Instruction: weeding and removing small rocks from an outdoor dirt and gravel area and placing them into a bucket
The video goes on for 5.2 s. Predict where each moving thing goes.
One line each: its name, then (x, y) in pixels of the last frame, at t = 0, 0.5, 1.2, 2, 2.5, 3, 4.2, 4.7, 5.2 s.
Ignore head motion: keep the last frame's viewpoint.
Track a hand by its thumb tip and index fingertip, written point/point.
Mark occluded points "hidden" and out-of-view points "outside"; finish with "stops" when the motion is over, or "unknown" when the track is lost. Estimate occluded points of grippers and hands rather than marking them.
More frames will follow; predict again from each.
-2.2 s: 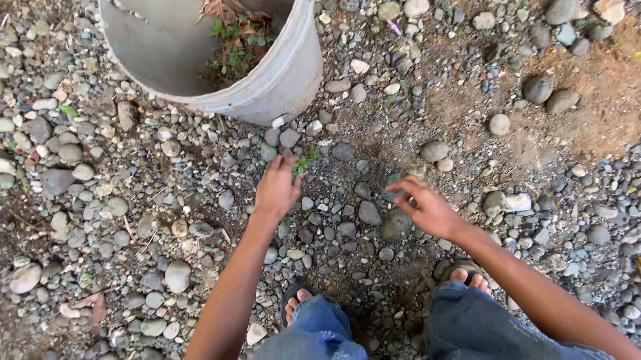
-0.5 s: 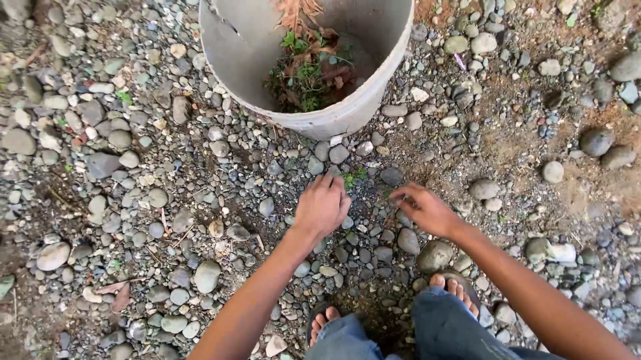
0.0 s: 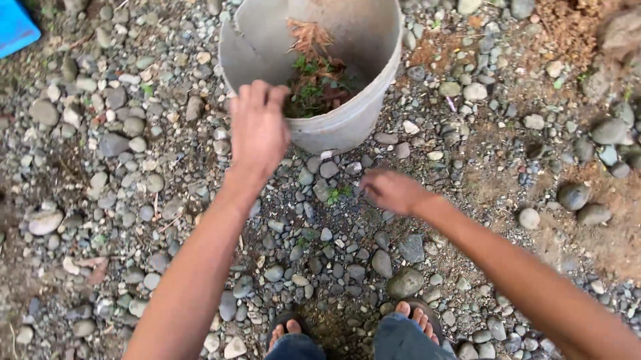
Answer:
leafy green weed: (339, 195) (338, 191) (339, 183) (340, 171) hidden hidden hidden hidden hidden
left hand: (273, 116)/(282, 93) (327, 200)/(331, 187) (335, 191)/(333, 186) (343, 176)/(330, 185) (268, 134)/(283, 108) (289, 235)/(286, 221) (298, 232)/(296, 231) (291, 241)/(291, 238) (311, 250)/(317, 236)
right hand: (367, 191)/(361, 191) (348, 201)/(343, 183) (353, 189)/(348, 189) (361, 186)/(365, 184) (325, 100)/(305, 81) (296, 217)/(287, 213) (330, 256)/(323, 248) (323, 255)/(328, 254) (328, 234)/(333, 232)

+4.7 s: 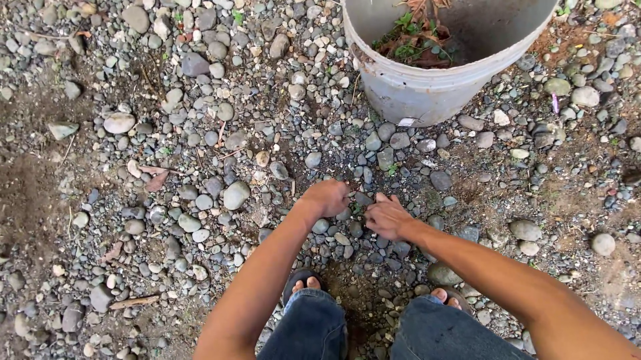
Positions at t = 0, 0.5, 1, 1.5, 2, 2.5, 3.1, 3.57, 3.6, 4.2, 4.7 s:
left hand: (344, 200)/(343, 198) (358, 215)/(367, 204) (364, 227)/(364, 222) (395, 156)/(388, 160) (393, 57)/(398, 19) (397, 155)/(402, 152) (384, 169)/(388, 163) (387, 175)/(398, 163) (390, 175)/(399, 163) (410, 173)/(411, 161) (408, 174)/(410, 162)
right hand: (369, 224)/(373, 224) (381, 204)/(385, 204) (395, 201)/(398, 201) (386, 172)/(390, 168) (445, 66)/(461, 27) (441, 147)/(430, 148) (470, 199)/(466, 197) (426, 209)/(445, 203) (426, 209)/(444, 203) (459, 221)/(469, 223) (444, 241)/(446, 219)

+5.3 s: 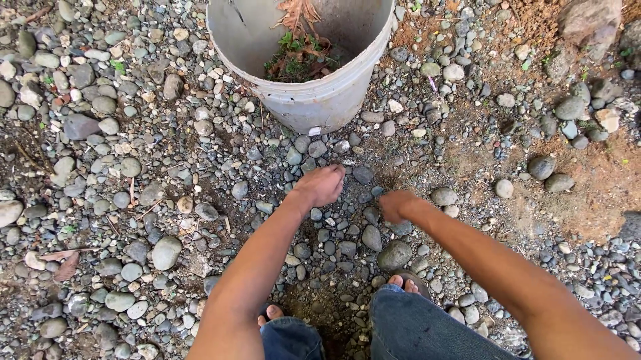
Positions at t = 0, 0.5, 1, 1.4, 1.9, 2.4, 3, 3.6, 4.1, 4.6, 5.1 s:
gray plastic bucket: (301, 56) (301, 56) (307, 26) outside outside outside outside outside hidden hidden hidden
left hand: (338, 181)/(340, 169) (365, 95)/(384, 93) (337, 56)/(328, 67) (332, 52)/(318, 58) (326, 62)/(312, 85) (329, 67)/(317, 81) (368, 91)/(376, 75) outside outside outside outside
right hand: (385, 219)/(394, 217) (369, 98)/(370, 93) (344, 76)/(346, 67) (336, 62)/(348, 28) (331, 73)/(341, 58) (337, 67)/(347, 55) (566, 126)/(556, 89) outside outside outside outside

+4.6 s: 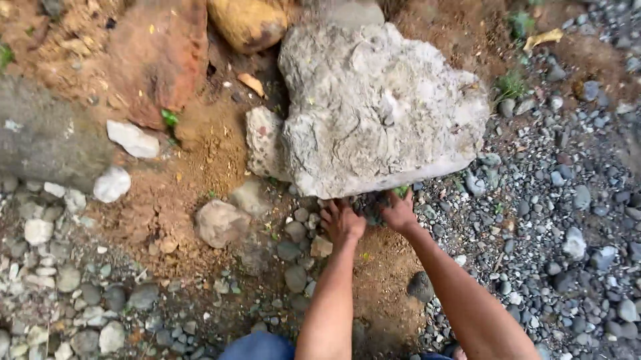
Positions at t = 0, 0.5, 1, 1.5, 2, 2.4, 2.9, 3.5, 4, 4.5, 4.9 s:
reddish-brown dead leaf: (341, 210) (339, 215) (340, 214) (343, 215) (350, 215) (355, 218) (379, 210) (370, 212) (350, 226) hidden hidden
left hand: (361, 218)/(342, 198) (346, 214)/(346, 211) (341, 213)/(342, 212) (345, 212)/(346, 216) (352, 211)/(353, 216) (356, 215)/(357, 219) (383, 215)/(379, 206) (375, 219)/(368, 208) (344, 218)/(339, 206) (354, 216)/(353, 212) (338, 200)/(335, 194)
right hand: (383, 205)/(389, 187) (410, 191)/(410, 189) (415, 193)/(416, 194) (445, 191)/(443, 191) (462, 170)/(462, 166) (445, 198)/(442, 194) (429, 175)/(441, 163) (438, 168)/(439, 163) (445, 181)/(432, 175) (423, 179)/(369, 175) (332, 161)/(326, 141)

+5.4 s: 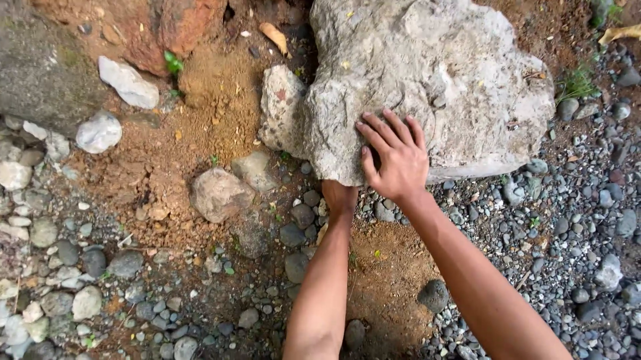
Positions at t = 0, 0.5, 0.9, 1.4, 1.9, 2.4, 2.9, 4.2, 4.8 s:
left hand: (359, 167)/(343, 157) (358, 168)/(349, 169) (358, 168)/(344, 156) (293, 175)/(293, 167) (275, 167)/(278, 154) (264, 200)/(263, 186) (269, 227)/(265, 209) (284, 182)/(286, 175) (253, 193)/(252, 199)

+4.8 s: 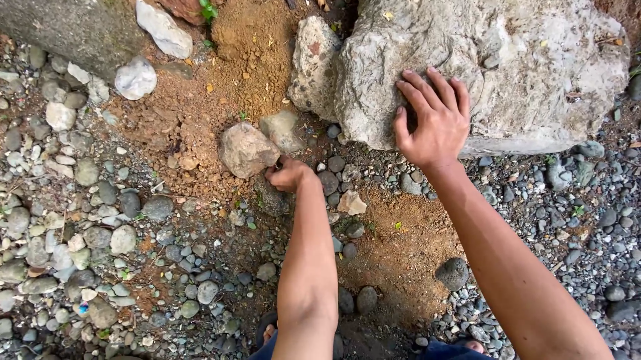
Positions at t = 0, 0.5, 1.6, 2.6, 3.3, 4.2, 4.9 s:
left hand: (281, 157)/(280, 163) (298, 167)/(300, 158) (328, 162)/(336, 144) (381, 184)/(381, 180) (352, 241)/(361, 243) (362, 212)/(360, 214) (378, 224)/(373, 210)
right hand: (401, 109)/(401, 83) (401, 108)/(401, 81) (399, 110)/(400, 82) (425, 109)/(411, 90) (544, 129)/(530, 126) (547, 134)/(531, 126) (540, 134)/(533, 125)

